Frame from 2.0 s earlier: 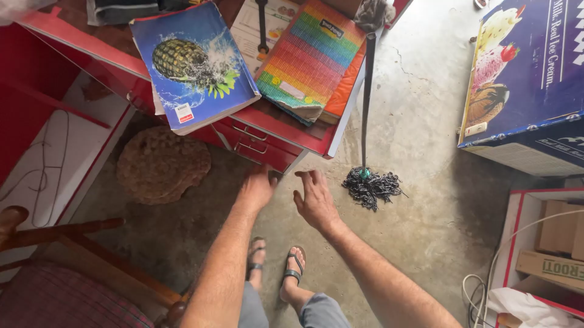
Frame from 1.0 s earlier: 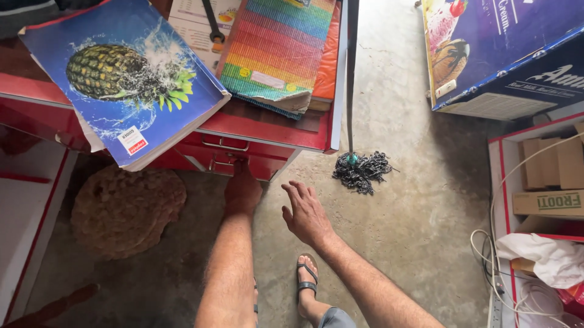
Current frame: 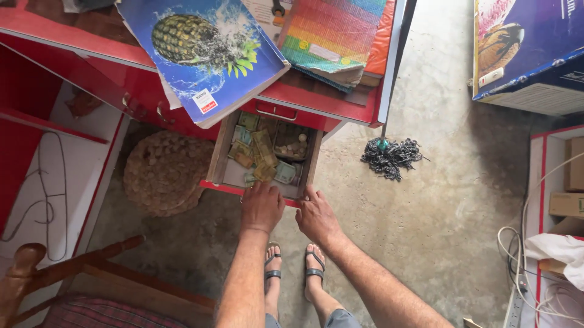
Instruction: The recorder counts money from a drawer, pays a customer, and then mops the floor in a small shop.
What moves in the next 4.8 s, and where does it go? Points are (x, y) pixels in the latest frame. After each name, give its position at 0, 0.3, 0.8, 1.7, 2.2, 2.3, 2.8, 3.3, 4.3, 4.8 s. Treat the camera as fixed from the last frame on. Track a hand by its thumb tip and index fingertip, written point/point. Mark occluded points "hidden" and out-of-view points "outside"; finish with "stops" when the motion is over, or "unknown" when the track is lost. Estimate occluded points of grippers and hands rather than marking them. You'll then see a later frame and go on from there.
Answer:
red-fronted cash drawer: (262, 161) (262, 163) (258, 165) (261, 168) (262, 177) stops
plastic coin container: (292, 142) (292, 142) (292, 142) (292, 142) (292, 142) (292, 142) (292, 142) (271, 156) (276, 156) (277, 156)
left hand: (281, 195)/(274, 196) (278, 199)/(272, 194) (279, 204)/(271, 203) (281, 203)/(272, 211) (283, 216)/(271, 221) (280, 215)/(268, 221) (276, 187)/(276, 184) (269, 191)/(271, 191) (276, 193)/(269, 193) (273, 190)/(271, 192)
right hand: (299, 213)/(298, 203) (300, 214)/(298, 205) (294, 219)/(294, 218) (291, 223)/(293, 222) (291, 197)/(291, 192) (292, 189)/(291, 182) (296, 188)/(296, 185) (292, 172)/(293, 173) (287, 183)/(289, 184) (286, 182)/(288, 184)

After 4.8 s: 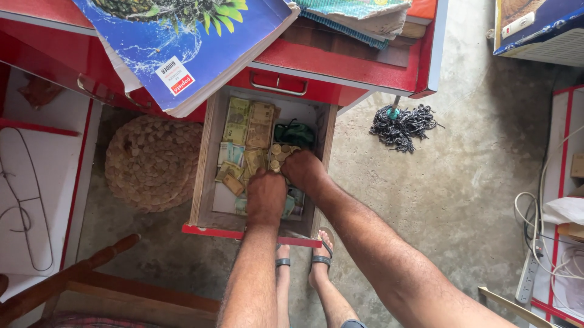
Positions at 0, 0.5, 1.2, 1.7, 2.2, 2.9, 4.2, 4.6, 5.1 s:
plastic coin container: (289, 153) (291, 153) (293, 154) (289, 160) (275, 177) hidden hidden hidden hidden
left hand: (279, 183)/(277, 185) (279, 185)/(276, 186) (271, 179)/(264, 166) (255, 173)/(252, 165) (247, 190)/(248, 184) (254, 192)/(245, 188) (270, 207)/(279, 169) (285, 190)/(296, 153) (296, 175)/(305, 141)
right hand: (293, 172)/(296, 173) (294, 172)/(295, 173) (293, 169)/(292, 171) (304, 169)/(297, 166) (300, 149)/(291, 129) (323, 117)/(321, 119) (332, 241)/(330, 229) (347, 206)/(359, 198) (344, 228)/(339, 198)

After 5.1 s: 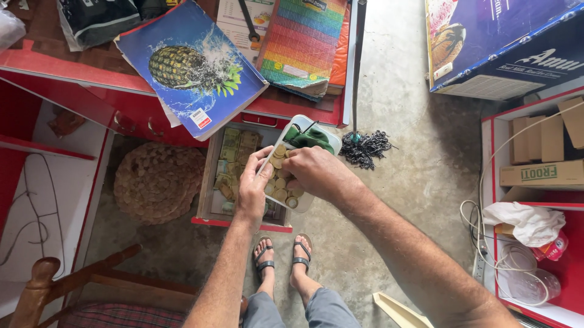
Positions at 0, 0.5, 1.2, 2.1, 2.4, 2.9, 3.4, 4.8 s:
left hand: (268, 163)/(273, 148) (268, 160)/(273, 145) (281, 162)/(286, 146) (279, 162)/(284, 147) (277, 163)/(282, 150) (275, 165)/(280, 151) (275, 162)/(278, 149) (263, 160)/(269, 149)
right hand: (293, 190)/(290, 175) (293, 184)/(289, 171) (306, 168)/(308, 178) (294, 181)/(288, 178) (287, 193)/(292, 191) (289, 209)/(284, 205) (294, 203)/(287, 196) (284, 158)/(279, 166)

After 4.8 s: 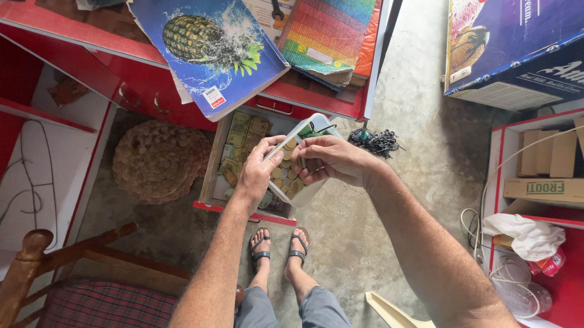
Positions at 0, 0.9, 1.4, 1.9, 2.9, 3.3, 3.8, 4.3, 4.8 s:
plastic coin container: (301, 161) (302, 162) (300, 161) (296, 159) (288, 156) (271, 158) stops
handful of coins: hidden hidden (300, 156) (303, 164) (303, 150) (302, 146) (296, 149) (286, 156) (286, 151)
left hand: (279, 150)/(284, 139) (280, 153)/(283, 141) (277, 151)/(282, 141) (274, 148)/(278, 138) (269, 150)/(273, 140) (253, 166)/(249, 149) (265, 169)/(258, 160) (276, 185)/(257, 169) (278, 224)/(271, 182)
right hand: (301, 150)/(295, 158) (300, 188)/(298, 176) (302, 150)/(296, 159) (309, 134)/(280, 150) (291, 173)/(291, 164) (302, 139)/(294, 141) (296, 144)/(291, 148) (288, 147)/(282, 152) (282, 141)/(274, 147)

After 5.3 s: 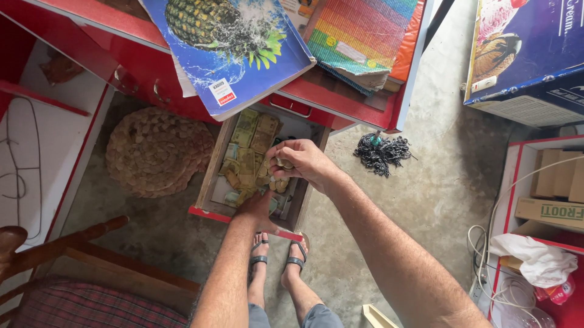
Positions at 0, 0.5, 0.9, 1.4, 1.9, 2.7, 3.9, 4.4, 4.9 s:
red-fronted cash drawer: (261, 175) (260, 176) (268, 151) (273, 144) (283, 147) (334, 176) hidden hidden hidden
handful of coins: (284, 162) (280, 168) (288, 161) (302, 147) (328, 144) (420, 144) hidden hidden outside
left hand: (273, 235)/(270, 187) (267, 219)/(271, 211) (266, 177)/(266, 177) (283, 169)/(275, 159) (304, 161)/(306, 170) (393, 103)/(430, 108) outside outside outside
right hand: (277, 150)/(269, 157) (273, 155)/(265, 163) (284, 149)/(273, 153) (298, 135)/(288, 135) (323, 127)/(311, 127) (490, 135)/(467, 110) outside outside outside

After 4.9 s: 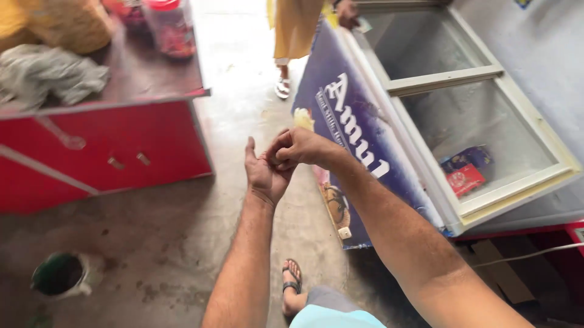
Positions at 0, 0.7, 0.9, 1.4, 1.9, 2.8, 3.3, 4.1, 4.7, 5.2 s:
handful of coins: (272, 162) (295, 61) (300, 39) (300, 24) (300, 9) (312, 1) outside (313, 2) outside (313, 0)
folded green banknote: hidden outside outside (288, 3) outside outside outside outside stops
left hand: (249, 139)/(289, 131) (279, 26)/(313, 36) (279, 14)/(312, 27) (293, 23)/(302, 29) (289, 18)/(290, 26) (291, 25)/(296, 18) (292, 26)/(297, 19) (288, 26)/(293, 19) stops
right hand: (278, 158)/(270, 157) (297, 41)/(296, 41) (299, 30)/(299, 31) (301, 19)/(300, 21) (302, 4)/(303, 5) outside outside outside outside outside

